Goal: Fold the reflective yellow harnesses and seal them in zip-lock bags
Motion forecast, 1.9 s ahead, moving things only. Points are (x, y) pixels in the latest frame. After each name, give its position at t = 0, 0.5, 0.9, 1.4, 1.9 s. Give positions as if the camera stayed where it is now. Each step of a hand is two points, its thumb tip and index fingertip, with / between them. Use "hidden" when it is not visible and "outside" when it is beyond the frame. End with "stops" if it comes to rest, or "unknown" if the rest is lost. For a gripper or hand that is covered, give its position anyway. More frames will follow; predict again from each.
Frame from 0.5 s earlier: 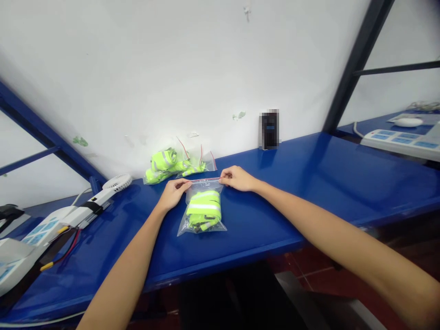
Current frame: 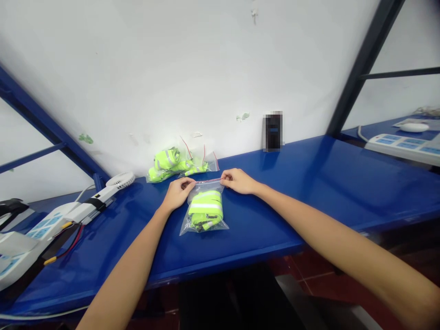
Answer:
zip-lock bag with folded yellow harness: (206, 208) (205, 208) (205, 209) (209, 220) (205, 193)
left hand: (196, 183)/(197, 184) (195, 183)/(198, 184) (197, 184)/(199, 184) (200, 177)/(203, 177) (189, 174)/(192, 173)

